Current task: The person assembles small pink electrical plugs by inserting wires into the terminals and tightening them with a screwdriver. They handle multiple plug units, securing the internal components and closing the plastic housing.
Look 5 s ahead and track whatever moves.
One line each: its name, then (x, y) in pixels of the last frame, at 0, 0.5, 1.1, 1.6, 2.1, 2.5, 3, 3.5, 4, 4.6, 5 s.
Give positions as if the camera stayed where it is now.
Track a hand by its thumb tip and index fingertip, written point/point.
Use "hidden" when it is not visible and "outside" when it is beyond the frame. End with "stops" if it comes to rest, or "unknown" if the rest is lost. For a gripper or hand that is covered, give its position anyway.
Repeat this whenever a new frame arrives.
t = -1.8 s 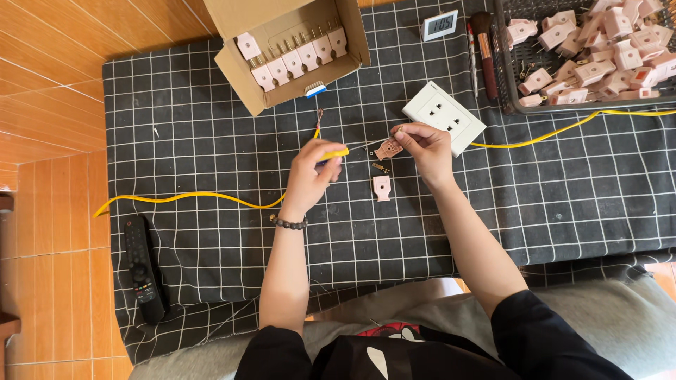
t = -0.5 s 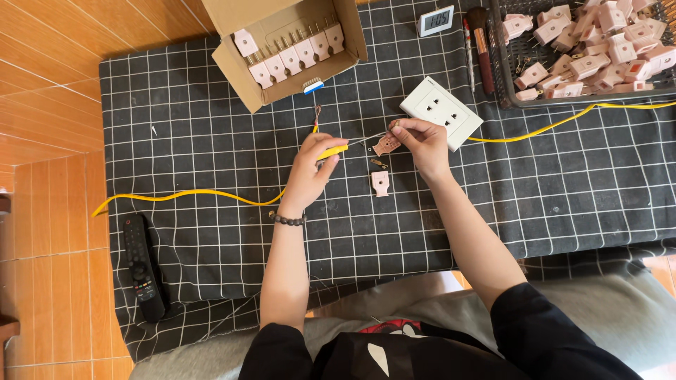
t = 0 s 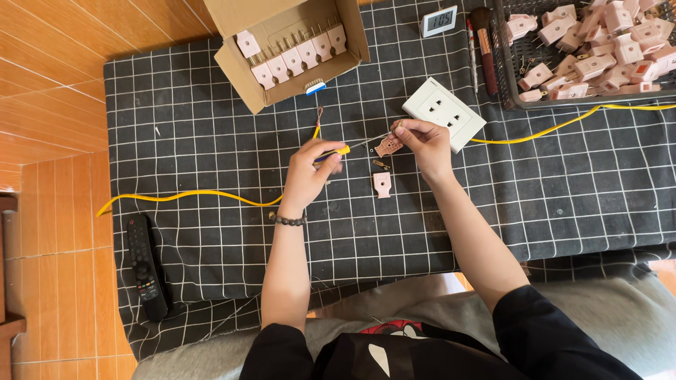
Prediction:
yellow-handled screwdriver: (341, 151) (343, 150) (337, 154) (332, 146) (338, 137) (338, 137) (338, 137) (338, 137) (338, 137) (338, 137) (335, 142)
brass plug pin: (396, 127) (395, 127) (392, 128) (397, 126) (391, 130) (377, 140) (373, 149) (372, 152) (373, 154) (373, 153) (399, 126)
left hand: (337, 155)/(344, 144) (337, 154)/(343, 143) (326, 144)/(337, 149) (336, 153)/(330, 140) (364, 163)/(365, 158) (360, 152)/(362, 148) (368, 153)/(370, 148) (365, 155)/(366, 148) (366, 158)/(368, 150) (358, 155)/(369, 149) (332, 156)/(337, 139)
right hand: (396, 127)/(395, 124) (394, 127)/(394, 123) (392, 129)/(392, 125) (402, 120)/(399, 118) (393, 127)/(392, 124) (383, 136)/(380, 132) (372, 147)/(371, 142) (371, 149)/(372, 143) (372, 151)/(372, 147) (373, 150)/(376, 147) (397, 129)/(398, 127)

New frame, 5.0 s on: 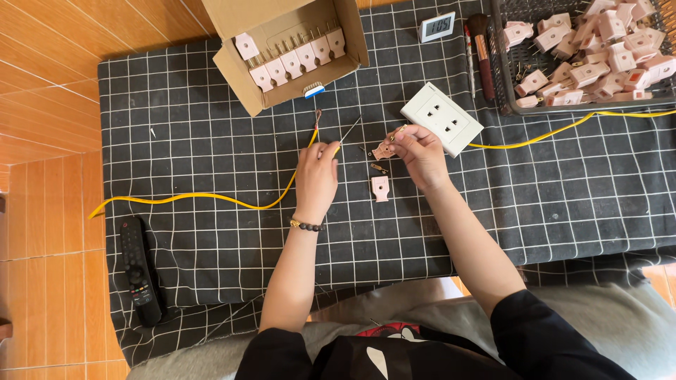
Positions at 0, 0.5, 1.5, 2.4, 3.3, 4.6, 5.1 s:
yellow-handled screwdriver: (338, 147) (332, 147) (334, 157) (338, 159) (335, 156) (357, 163) (359, 163)
brass plug pin: (399, 131) (395, 132) (384, 146) (387, 142) (391, 143) (368, 156) (369, 158)
left hand: (332, 160)/(337, 143) (332, 145)/(328, 142) (333, 152)/(335, 152) (332, 157)/(333, 159) (331, 157)/(334, 153) (364, 164)/(363, 155) (365, 164)/(364, 158)
right hand: (397, 134)/(398, 132) (397, 131)/(400, 131) (383, 146)/(388, 143) (384, 144)/(387, 141) (392, 141)/(389, 140) (370, 154)/(372, 153) (369, 157)/(373, 154)

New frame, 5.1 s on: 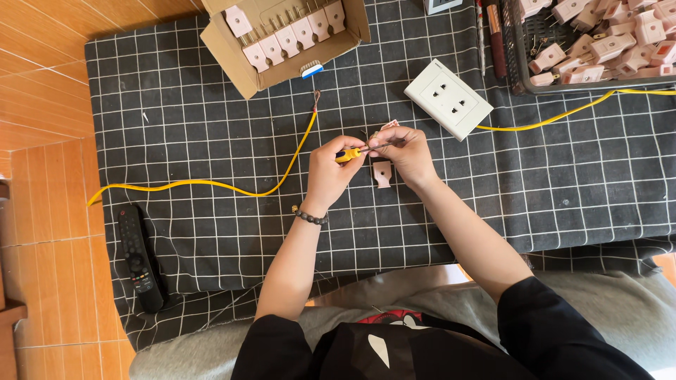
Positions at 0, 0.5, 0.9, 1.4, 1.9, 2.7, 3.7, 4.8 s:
yellow-handled screwdriver: (354, 153) (354, 150) (353, 151) (356, 164) (360, 156) (336, 148) stops
brass plug pin: (370, 142) (371, 143) (370, 141) (374, 146) (374, 141) (400, 118) stops
left hand: (365, 150)/(364, 143) (368, 148)/(367, 141) (368, 148)/(366, 142) (363, 153)/(369, 151) (363, 156)/(365, 147) (341, 152)/(344, 140) (337, 145)/(339, 132) (340, 147)/(345, 138)
right hand: (369, 142)/(373, 139) (370, 140)/(372, 140) (370, 141)/(375, 140) (374, 144)/(372, 146) (372, 140)/(371, 141) (399, 117)/(399, 118) (389, 123)/(393, 121) (391, 121)/(394, 119)

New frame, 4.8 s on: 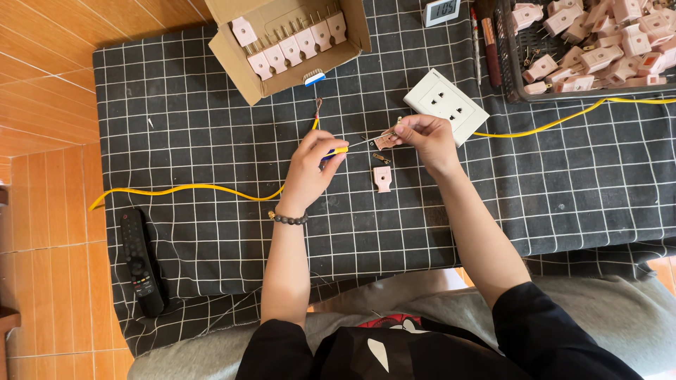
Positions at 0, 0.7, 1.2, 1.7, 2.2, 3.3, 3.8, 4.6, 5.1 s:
yellow-handled screwdriver: (341, 150) (338, 149) (337, 148) (340, 145) (340, 144) (356, 143) (358, 143) (352, 152) (351, 152)
yellow cable with stripped end: (214, 187) (214, 187) (214, 187) (214, 187) (214, 187) (235, 177) (233, 178) (232, 183) (230, 184)
brass plug pin: (397, 126) (393, 129) (394, 128) (393, 127) (396, 124) (388, 139) (384, 146) (373, 144) (374, 145)
left hand: (342, 151)/(347, 143) (335, 140)/(336, 145) (340, 148)/(343, 143) (340, 147)/(344, 136) (339, 145)/(340, 127) (358, 146)/(360, 139) (361, 150)/(363, 147) (358, 148)/(364, 137) (353, 147)/(357, 130)
right hand: (392, 126)/(395, 125) (391, 130)/(394, 128) (390, 129)/(393, 127) (392, 127)/(394, 127) (394, 123)/(395, 123) (389, 136)/(383, 136) (385, 145)/(380, 147) (372, 148)/(371, 146) (372, 147)/(370, 147)

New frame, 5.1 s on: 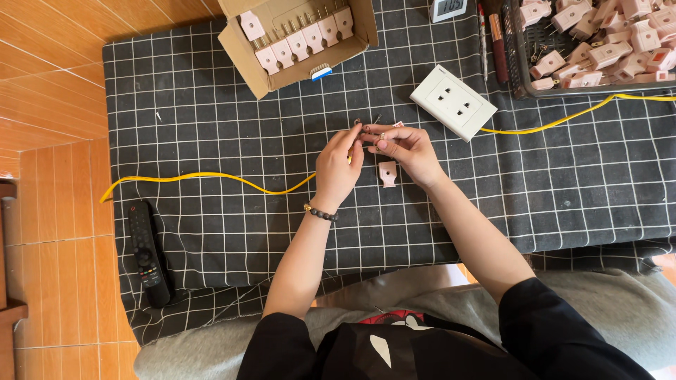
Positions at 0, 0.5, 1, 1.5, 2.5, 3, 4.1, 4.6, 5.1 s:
yellow-handled screwdriver: (355, 148) (353, 148) (355, 152) (354, 153) (352, 150) (361, 140) (362, 140) (350, 158) (335, 140)
yellow cable with stripped end: (236, 177) (235, 179) (236, 177) (236, 181) (235, 178) (238, 183) (241, 177) (248, 155) (245, 163)
brass plug pin: (378, 140) (379, 139) (376, 137) (374, 139) (372, 146) (368, 156) (376, 142) (402, 117) (396, 122)
left hand: (357, 143)/(362, 126) (358, 142)/(363, 134) (369, 144)/(369, 143) (364, 144)/(365, 142) (364, 145)/(367, 143) (363, 149)/(364, 151) (364, 142)/(362, 141) (346, 168)/(348, 148) (335, 140)/(333, 136)
right hand: (376, 143)/(374, 143) (381, 138)/(378, 138) (382, 134)/(378, 130) (377, 139)/(374, 133) (371, 147)/(373, 143) (368, 157)/(371, 153) (377, 134)/(379, 135) (407, 113)/(408, 113) (396, 120)/(399, 119)

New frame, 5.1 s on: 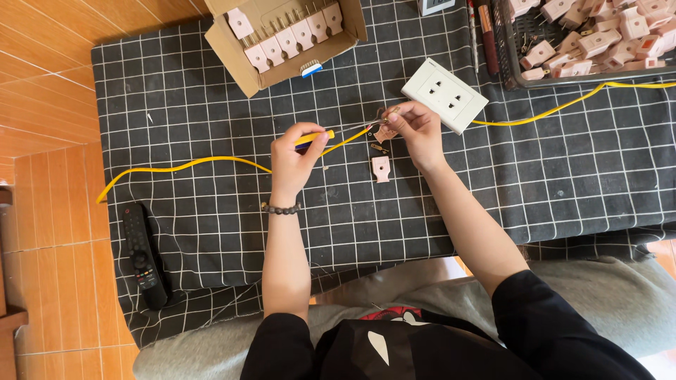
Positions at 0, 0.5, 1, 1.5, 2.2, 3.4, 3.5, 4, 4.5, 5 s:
yellow-handled screwdriver: (327, 134) (325, 138) (327, 135) (328, 137) (329, 142) (305, 127) stops
yellow cable with stripped end: (238, 159) (236, 164) (236, 164) (236, 164) (235, 164) (229, 166) (226, 169) (230, 166) (231, 156) (230, 158)
brass plug pin: (389, 114) (382, 120) (383, 121) (383, 121) (382, 123) (368, 105) (354, 96) (364, 101) (368, 129) (368, 129)
left hand: (327, 133)/(325, 130) (323, 133)/(320, 134) (329, 137)/(327, 131) (328, 138)/(332, 127) (322, 137)/(326, 119) (352, 135)/(350, 129) (339, 130)/(337, 122) (346, 132)/(344, 125) (363, 147)/(365, 139) (363, 148)/(363, 138)
right hand: (389, 112)/(391, 112) (381, 122)/(383, 121) (383, 122)/(385, 120) (382, 122)/(384, 121) (381, 124)/(384, 123) (376, 127)/(382, 113) (379, 147)/(384, 137) (378, 146)/(381, 140) (374, 137)/(371, 136) (370, 138)/(371, 138)

